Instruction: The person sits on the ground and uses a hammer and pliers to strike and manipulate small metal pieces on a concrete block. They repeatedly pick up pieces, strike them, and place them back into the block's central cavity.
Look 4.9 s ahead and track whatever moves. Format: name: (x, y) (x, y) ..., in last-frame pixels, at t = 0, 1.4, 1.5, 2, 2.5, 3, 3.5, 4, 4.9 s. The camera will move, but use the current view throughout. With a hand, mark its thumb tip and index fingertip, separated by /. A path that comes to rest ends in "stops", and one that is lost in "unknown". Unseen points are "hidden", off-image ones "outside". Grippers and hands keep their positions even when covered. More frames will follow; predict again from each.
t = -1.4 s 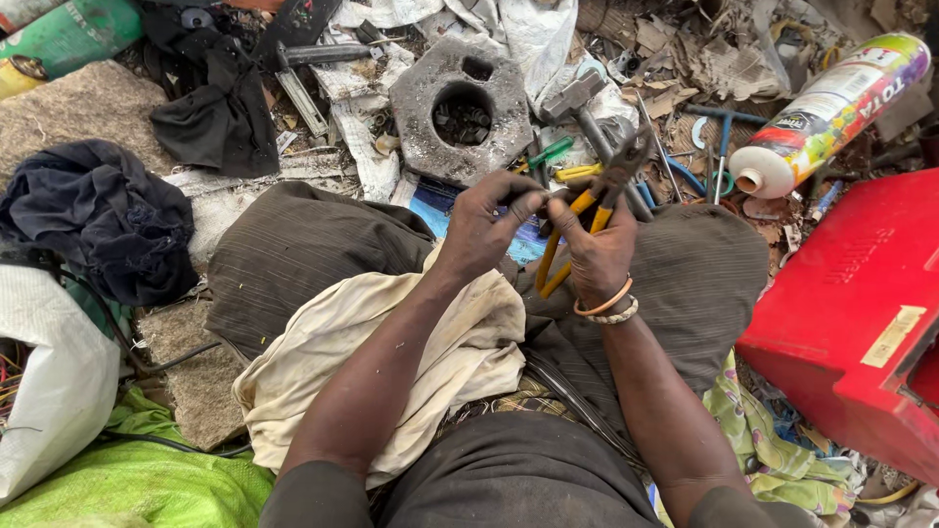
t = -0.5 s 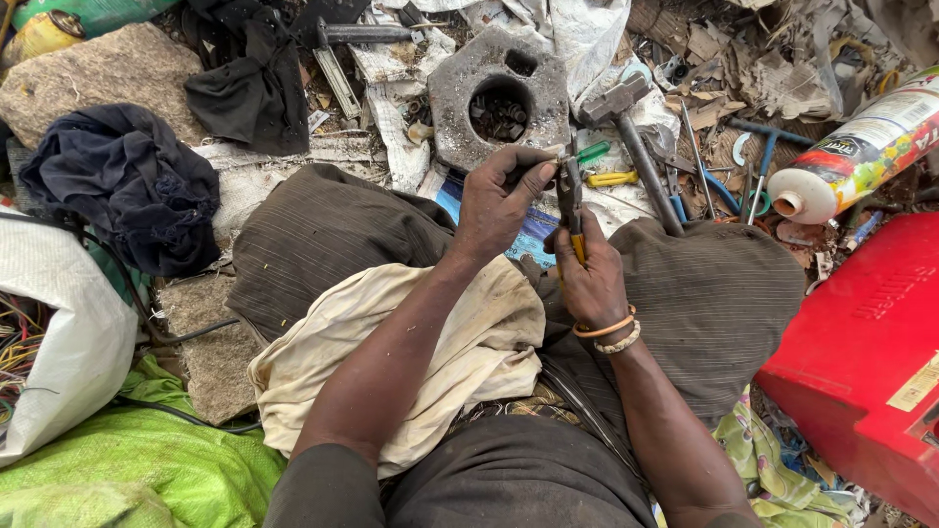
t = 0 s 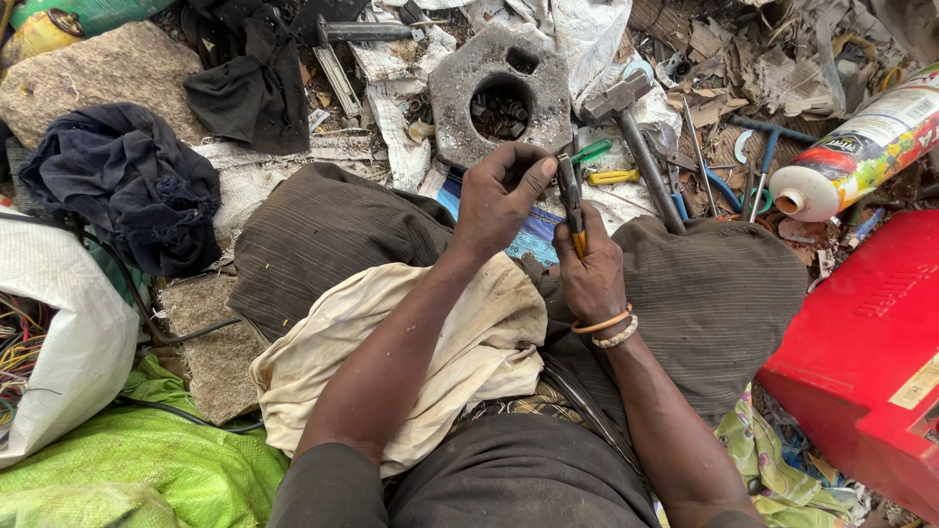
yellow-handled pliers: (572, 213) (564, 233) (563, 230) (580, 232) (617, 253) (597, 256) (563, 251) (546, 223) (546, 223)
small metal piece: (559, 158) (547, 177) (544, 177) (541, 202) (541, 237) (534, 206) (507, 157) (517, 166) (516, 169)
left hand: (551, 167)/(548, 165) (553, 194)/(541, 163) (549, 194)/(541, 170) (550, 222)/(519, 229) (545, 251)/(537, 235) (530, 207)/(543, 199) (501, 159)/(507, 159) (512, 167)/(516, 163) (510, 178)/(510, 157)
right hand: (556, 228)/(571, 202) (515, 245)/(528, 237) (516, 243)/(530, 236) (550, 240)/(568, 229) (617, 264)/(624, 243) (586, 271)/(592, 267) (543, 258)/(543, 236) (519, 182)/(521, 160) (530, 171)/(533, 157)

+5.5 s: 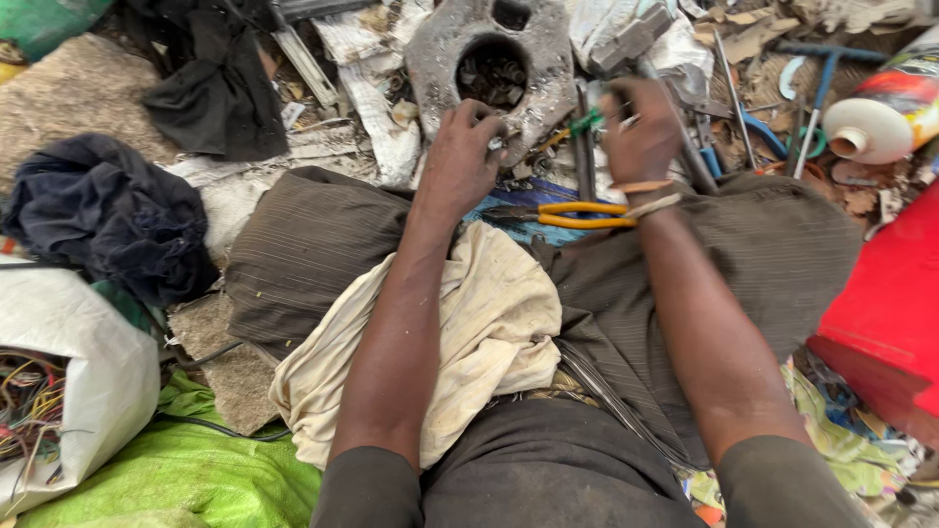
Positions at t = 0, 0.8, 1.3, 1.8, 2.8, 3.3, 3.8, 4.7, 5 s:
small metal piece: (496, 144) (498, 148) (506, 137) (512, 137) (514, 129) (514, 126) (509, 129) hidden hidden
dark steel chisel: (584, 158) (586, 153) (689, 162) (567, 160) (508, 162) (497, 158) (486, 161) (459, 157) (464, 151)
left hand: (504, 153)/(503, 129) (507, 159)/(504, 116) (507, 154)/(505, 119) (501, 144)/(510, 132) (513, 146)/(510, 115) (514, 142)/(509, 116) (512, 141)/(504, 116) (505, 139)/(505, 106) (507, 139)/(504, 106)
right hand: (603, 93)/(614, 82) (583, 185)/(609, 160) (707, 162)/(726, 139) (629, 105)/(661, 99) (569, 104)/(593, 95) (564, 100)/(586, 91) (554, 101)/(578, 95) (539, 91)/(560, 88) (541, 91)/(562, 88)

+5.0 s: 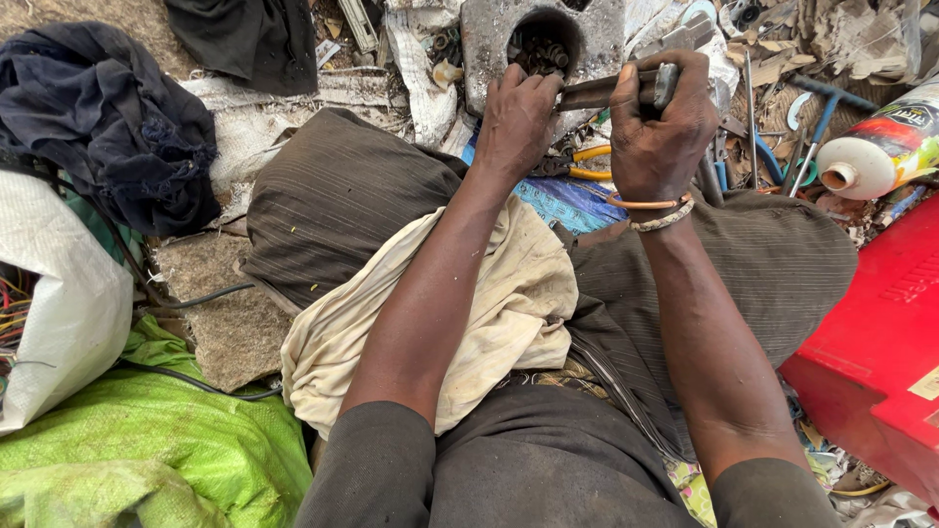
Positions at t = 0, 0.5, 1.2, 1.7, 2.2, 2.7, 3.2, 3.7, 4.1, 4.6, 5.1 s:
left hand: (551, 116)/(558, 81) (575, 122)/(589, 68) (549, 120)/(562, 82) (547, 110)/(555, 90) (551, 115)/(558, 87) (548, 104)/(558, 53) (550, 102)/(548, 36) (548, 102)/(546, 35) (546, 99)/(547, 34) (544, 112)/(551, 78) (582, 116)/(586, 55)
right hand: (629, 67)/(650, 69) (614, 78)/(635, 76) (617, 82)/(642, 78) (627, 88)/(656, 82) (627, 89)/(655, 83) (625, 83)/(653, 76) (616, 81)/(645, 73) (611, 78)/(638, 70) (613, 75)/(637, 69) (610, 66)/(634, 57) (611, 71)/(637, 68)

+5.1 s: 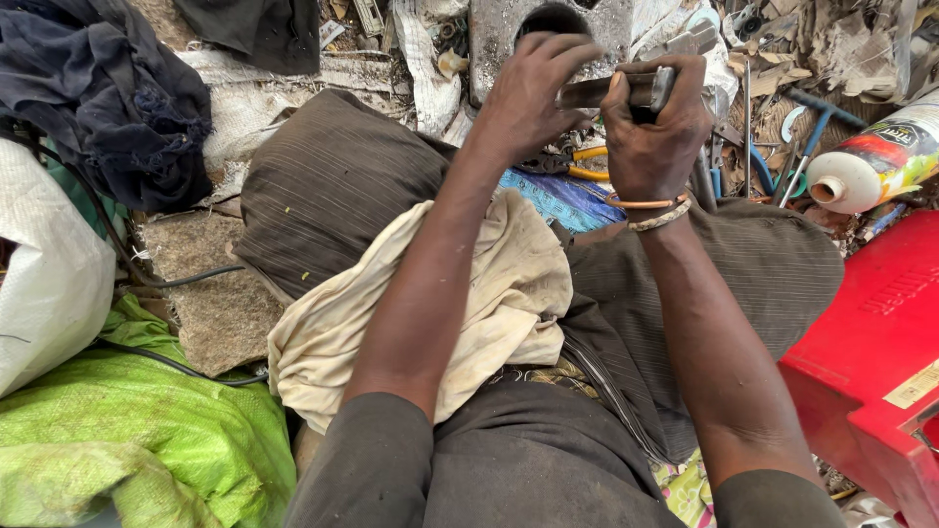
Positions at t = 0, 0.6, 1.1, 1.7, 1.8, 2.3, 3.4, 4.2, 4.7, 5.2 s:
dark steel chisel: (603, 92) (611, 89) (606, 75) (604, 79) (600, 78) (599, 80) (601, 78) (603, 77) (608, 66) (604, 78)
metal-handled hammer: (698, 147) (693, 115) (690, 101) (701, 85) (712, 70) (719, 152) (871, 185) (813, 161) (852, 152) (722, 150)
left hand: (588, 111)/(596, 51) (599, 105)/(623, 71) (599, 107)/(608, 68) (588, 111)/(599, 75) (590, 111)/(599, 73) (592, 112)/(597, 72) (592, 108)/(599, 73) (594, 103)/(598, 60) stops
right hand: (622, 66)/(648, 63) (677, 68)/(688, 58) (701, 137)/(716, 102) (689, 105)/(698, 105) (701, 92)/(708, 94) (702, 158)/(726, 127) (799, 196)/(802, 167) (773, 173)/(771, 149) (774, 160)/(781, 138) (715, 160)/(718, 150)

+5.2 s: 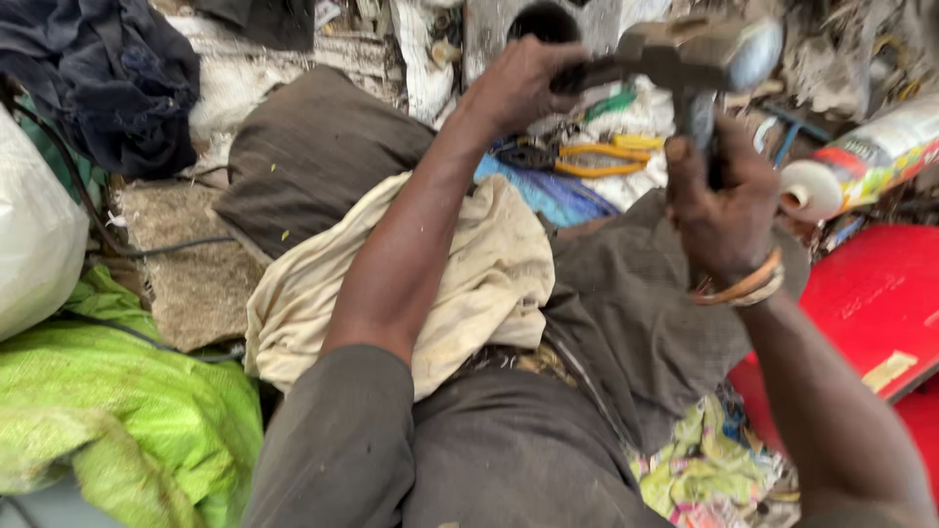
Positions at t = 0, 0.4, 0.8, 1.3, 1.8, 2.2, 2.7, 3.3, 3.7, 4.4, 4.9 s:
dark steel chisel: (587, 73) (586, 65) (585, 54) (583, 66) (576, 71) (566, 71) (552, 22) (394, 46) (400, 37) stops
metal-handled hammer: (697, 117) (696, 106) (704, 91) (773, 108) (683, 112) (663, 104) (652, 173) (617, 199) stops
left hand: (580, 97)/(586, 49) (578, 95)/(586, 52) (580, 92)/(585, 49) (577, 92)/(580, 48) (576, 92)/(580, 49) (572, 92)/(575, 50) (565, 53)/(556, 28) (454, 81)/(449, 77) (501, 108)/(502, 110) (595, 131)/(573, 123) (602, 161)/(592, 137)
right hand: (690, 135)/(693, 129) (685, 131)/(693, 119) (698, 125)/(705, 105) (722, 128)/(731, 108) (692, 121)/(696, 111) (657, 128)/(668, 102) (659, 161)/(641, 175) (593, 170)/(602, 157) (548, 146)/(553, 137) (575, 154)/(582, 126) (609, 175)/(606, 151)

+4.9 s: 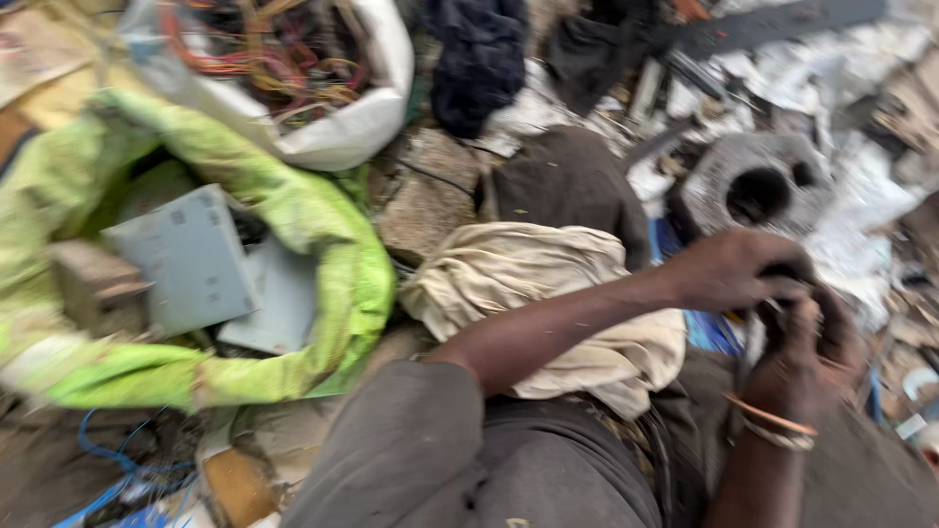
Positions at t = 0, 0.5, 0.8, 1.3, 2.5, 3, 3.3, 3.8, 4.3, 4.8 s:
small metal piece: hidden (827, 319) (831, 326) (810, 321) (747, 291) (783, 262) stops
dark steel chisel: (654, 147) (654, 147) (654, 147) (654, 147) hidden (692, 140) (693, 129) (818, 189) (827, 217) (819, 222)
left hand: (798, 292)/(797, 274) (823, 309)/(827, 309) (815, 330)/(823, 311) (807, 304)/(789, 331) (729, 174)/(734, 170) (663, 147)/(668, 125) (687, 132)/(689, 116) (843, 205)/(846, 183) (844, 232)/(850, 211) (839, 235)/(844, 213)
right hand: (805, 297)/(812, 281) (835, 346)/(841, 323) (829, 351)/(841, 329) (812, 342)/(823, 318) (764, 270)/(771, 271) (778, 263)/(791, 263) stops

